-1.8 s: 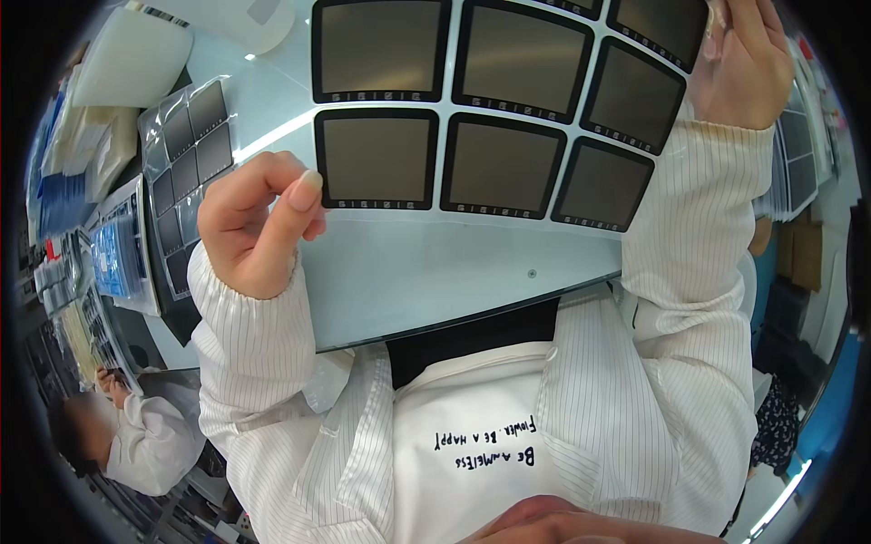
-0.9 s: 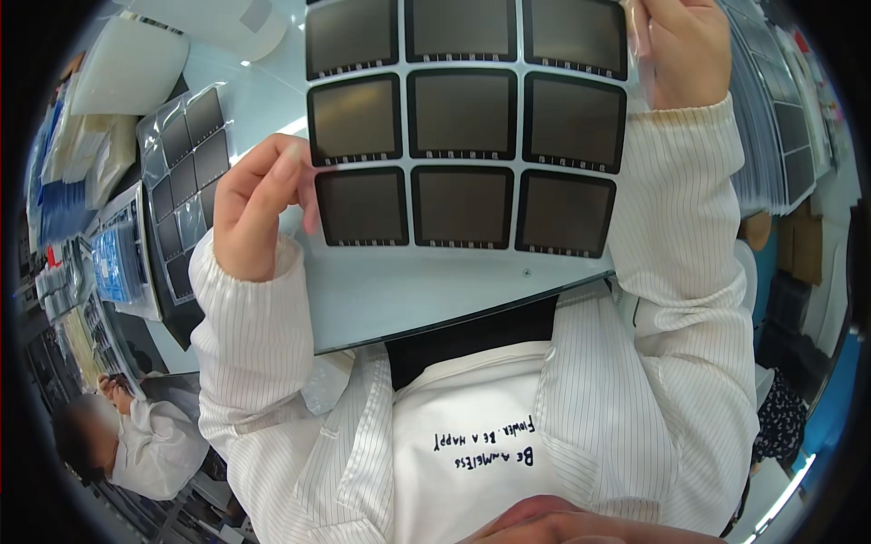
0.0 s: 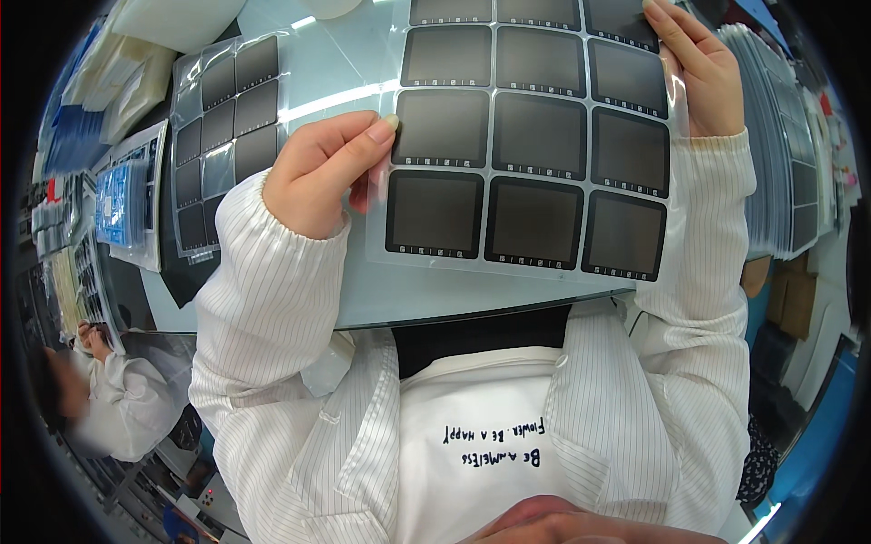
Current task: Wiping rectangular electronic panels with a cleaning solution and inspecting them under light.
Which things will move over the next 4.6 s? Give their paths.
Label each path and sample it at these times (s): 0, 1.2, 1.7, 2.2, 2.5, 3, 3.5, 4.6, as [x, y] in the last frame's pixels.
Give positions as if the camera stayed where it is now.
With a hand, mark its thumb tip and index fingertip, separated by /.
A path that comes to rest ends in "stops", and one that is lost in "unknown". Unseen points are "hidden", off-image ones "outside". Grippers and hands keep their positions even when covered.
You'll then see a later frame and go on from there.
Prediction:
clear sheet of black rectangular panels: [539, 63] [529, 98] [516, 120] [502, 114] stops
crumpled white wipe: hidden [649, 78] [670, 73] [661, 57] [443, 203] [426, 208] [425, 196] [450, 98]
left hand: [386, 118]/[374, 178] [413, 159]/[384, 210] [415, 199]/[378, 222] [381, 129]/[392, 84] [377, 126]/[399, 78] [373, 129]/[401, 82] [373, 132]/[393, 83] [353, 80]/[364, 43]
right hand: [654, 5]/[641, 4] [645, 10]/[627, 26] [661, 65]/[678, 42] [657, 68]/[663, 44] [481, 212]/[451, 186] [447, 221]/[434, 187] [433, 218]/[427, 177] [487, 55]/[506, 41]

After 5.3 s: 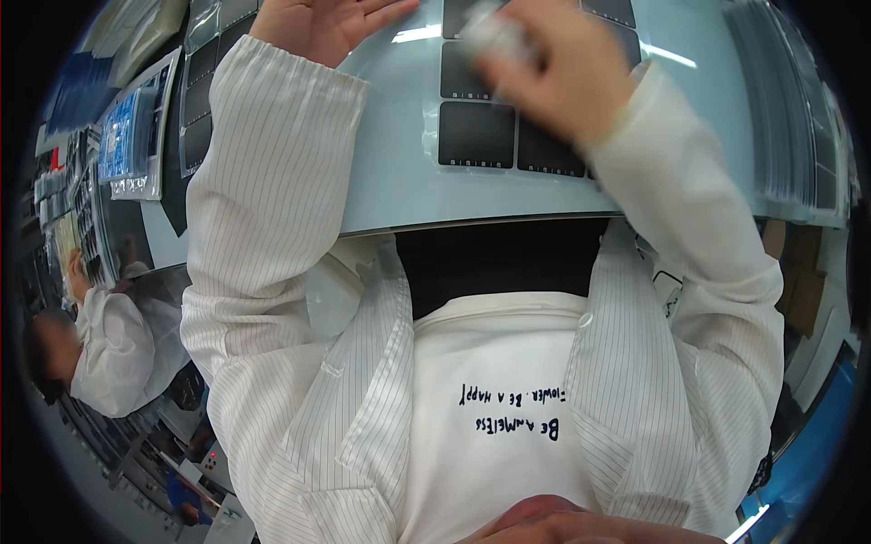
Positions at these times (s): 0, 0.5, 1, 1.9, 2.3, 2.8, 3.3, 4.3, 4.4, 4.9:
clear sheet of black rectangular panels: [531, 27] [531, 27] [531, 27] [531, 27] [536, 25] [524, 83] [525, 99] stops
crumpled white wipe: [493, 34] [447, 136] [517, 65] [438, 141] [462, 140] [709, 84] [624, 86] [737, 76] [718, 78] [610, 118]
left hand: outside outside outside [414, 10]/outside [409, 31]/outside [405, 88]/[423, 19] [400, 99]/[422, 22] stops
right hand: [512, 41]/[532, 24] [479, 94]/[495, 63] [482, 56]/[509, 38] [450, 141]/[457, 111] [479, 171]/[477, 134] [701, 90]/[713, 76] [631, 106]/[639, 82] [734, 79]/[744, 65] [713, 93]/[722, 70] [620, 146]/[617, 105]

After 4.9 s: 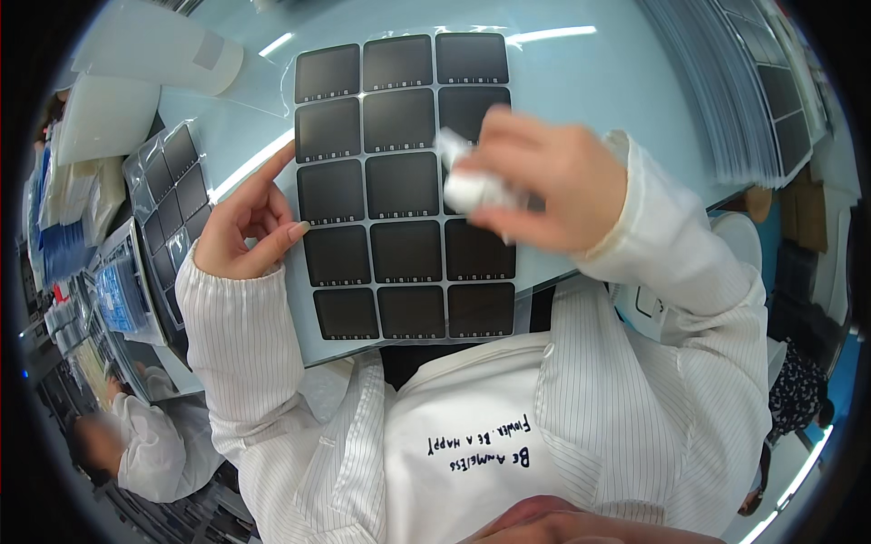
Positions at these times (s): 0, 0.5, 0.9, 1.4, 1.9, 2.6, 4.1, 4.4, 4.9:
crumpled white wipe: [474, 184] [494, 13] outside outside outside outside [453, 259] [470, 93] [458, 250]
translucent squeeze bottle: [170, 49] [170, 49] [170, 49] outside [303, 19] [280, 18] [173, 72] stops
left hand: [297, 234]/[290, 150] [263, 203]/[246, 125] [209, 43]/[134, 58] [254, 37]/[187, 3] [273, 67]/outside [241, 50]/outside [204, 91]/[166, 98] [275, 119]/[254, 94] [294, 131]/[269, 99]
right hand: [495, 205]/[475, 168] [501, 4]/outside outside outside outside outside [476, 253]/[452, 226] [493, 121]/[482, 82] [496, 247]/[482, 219]

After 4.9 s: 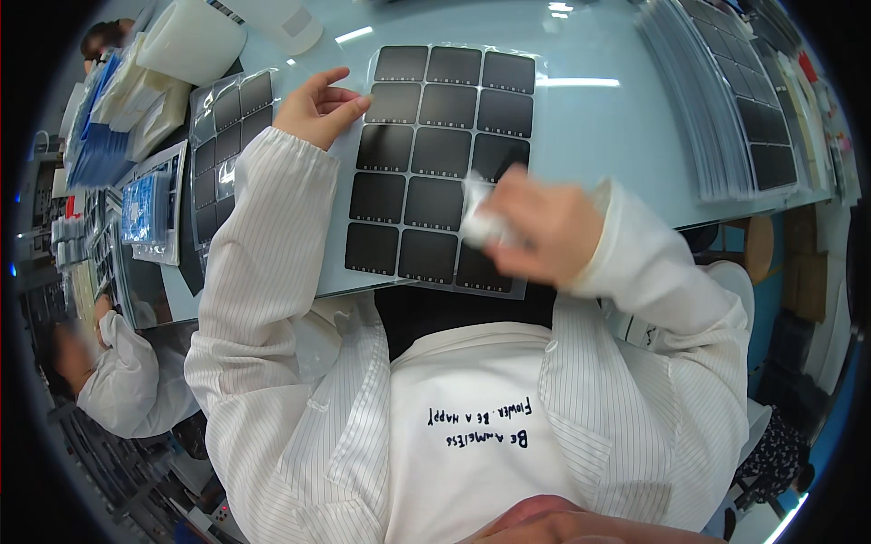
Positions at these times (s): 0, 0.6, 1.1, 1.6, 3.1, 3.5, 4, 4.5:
crumpled white wipe: [482, 218] [471, 240] [457, 196] [433, 116] [460, 56] [430, 163] [485, 134] [503, 106]
left hand: [368, 98]/[349, 70] [360, 109]/[360, 80] [363, 112]/[359, 76] [369, 116]/[366, 80] [335, 56]/[343, 61] [354, 75]/[359, 67] [383, 112]/[371, 79] [375, 114]/[375, 81]
right hand: [514, 222]/[507, 194] [499, 245]/[484, 216] [497, 219]/[477, 186] [464, 134]/[448, 105] [443, 75]/[450, 51] [450, 180]/[439, 148] [496, 159]/[490, 129] [496, 136]/[498, 108]

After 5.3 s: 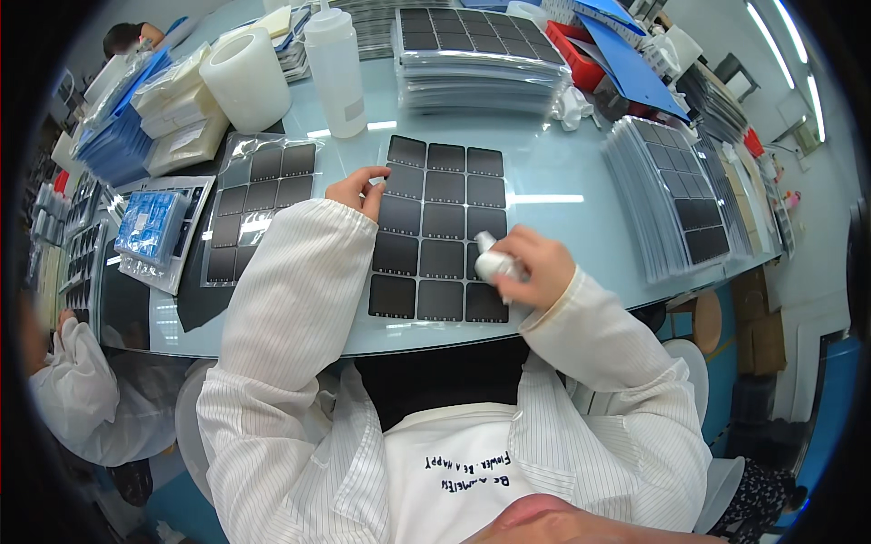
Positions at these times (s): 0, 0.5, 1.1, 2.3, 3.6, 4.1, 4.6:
clear sheet of black rectangular panels: [444, 222] [441, 222] [444, 221] [446, 225] [682, 186] stops
crumpled white wipe: [495, 262] [486, 320] [584, 183] [577, 178] stops
left hand: [377, 188]/[385, 172] [380, 189]/[382, 169] [383, 185]/[384, 165] [373, 202]/[361, 163] [387, 199]/[372, 172] [396, 202]/[381, 174] [407, 203]/[396, 175]
right hand: [498, 289]/[492, 265] [502, 325]/[491, 300] [576, 189]/[585, 176] [488, 325]/[503, 278] [737, 228]/[759, 238] [528, 87]/[547, 57] [509, 75]/[500, 50]

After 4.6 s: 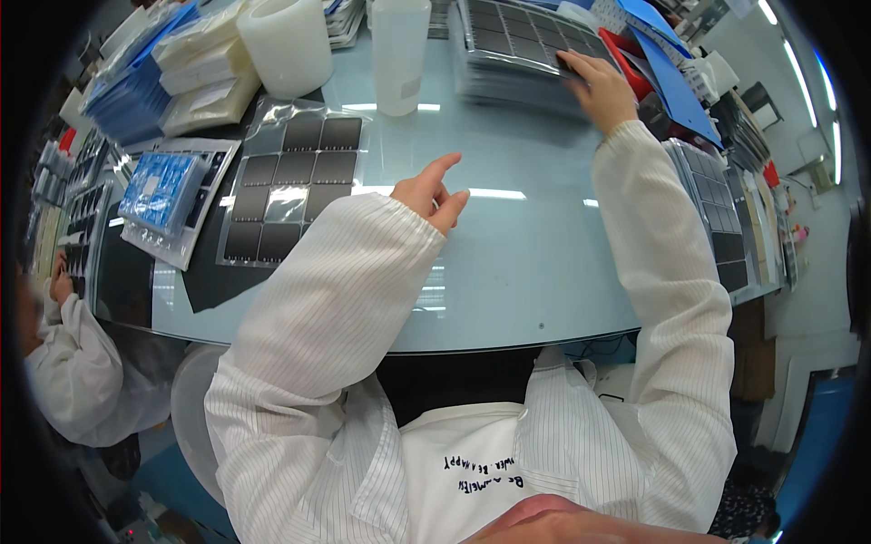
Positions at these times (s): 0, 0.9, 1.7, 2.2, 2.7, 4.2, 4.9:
clear sheet of black rectangular panels: [531, 34] [486, 237] [512, 274] [508, 273] [507, 274] [502, 274] [516, 250]
left hand: [463, 196]/[449, 164] [444, 162]/[448, 163] [422, 153]/[438, 157] [423, 152]/[442, 156] [420, 151]/[440, 153] [375, 137]/[409, 145] [468, 240]/[439, 258]
right hand: [569, 79]/[565, 52] [577, 178]/[575, 154] [584, 208]/[579, 215] [578, 214]/[579, 224] [578, 222]/[580, 230] [590, 201]/[572, 223] [613, 188]/[609, 170]

